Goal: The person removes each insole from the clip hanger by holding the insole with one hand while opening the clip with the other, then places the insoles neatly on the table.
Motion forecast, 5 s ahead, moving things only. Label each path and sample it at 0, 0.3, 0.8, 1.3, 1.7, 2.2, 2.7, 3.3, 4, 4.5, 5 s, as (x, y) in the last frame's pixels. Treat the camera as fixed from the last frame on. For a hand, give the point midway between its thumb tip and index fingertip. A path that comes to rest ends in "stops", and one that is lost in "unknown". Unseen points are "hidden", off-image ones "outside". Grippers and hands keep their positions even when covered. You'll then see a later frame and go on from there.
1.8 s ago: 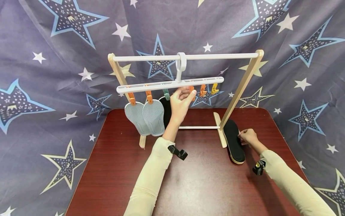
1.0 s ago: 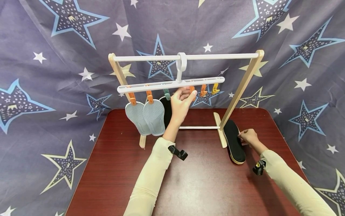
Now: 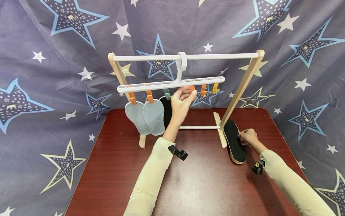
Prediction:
white clip hanger: (175, 84) (175, 84) (175, 84) (179, 84) (181, 83) (184, 83) (186, 82) stops
left hand: (189, 90) (188, 90) (189, 90) (191, 90) (192, 90) (194, 90) (195, 90) (194, 91) (187, 91) (165, 93) (165, 91)
right hand: (233, 136) (233, 136) (233, 136) (233, 136) (233, 136) (233, 136) (233, 136) (234, 136) (231, 130) (220, 121) (203, 115)

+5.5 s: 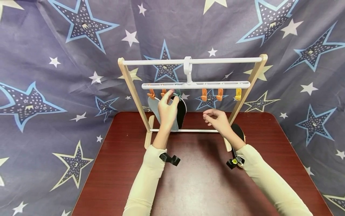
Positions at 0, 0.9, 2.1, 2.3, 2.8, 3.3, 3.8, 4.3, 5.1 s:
black insole: (181, 113) (184, 116) (185, 120) stops
right hand: (199, 115) (186, 113) stops

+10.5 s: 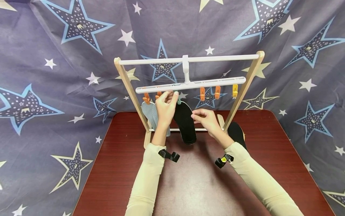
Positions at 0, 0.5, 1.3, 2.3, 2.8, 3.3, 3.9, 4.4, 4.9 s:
black insole: (186, 122) (187, 123) (190, 124) (193, 124) (193, 125) (198, 124) (202, 124) (205, 123) (206, 124)
right hand: (187, 114) (188, 115) (192, 116) (194, 117) (196, 117) (200, 116) (205, 116) (207, 115) (209, 117)

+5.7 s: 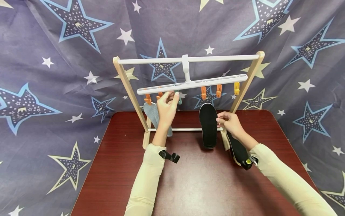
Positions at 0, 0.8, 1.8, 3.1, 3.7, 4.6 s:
black insole: (209, 125) (210, 126) (211, 127) (212, 127) (219, 126) (230, 127)
right hand: (212, 118) (213, 119) (214, 120) (215, 120) (222, 118) (233, 121)

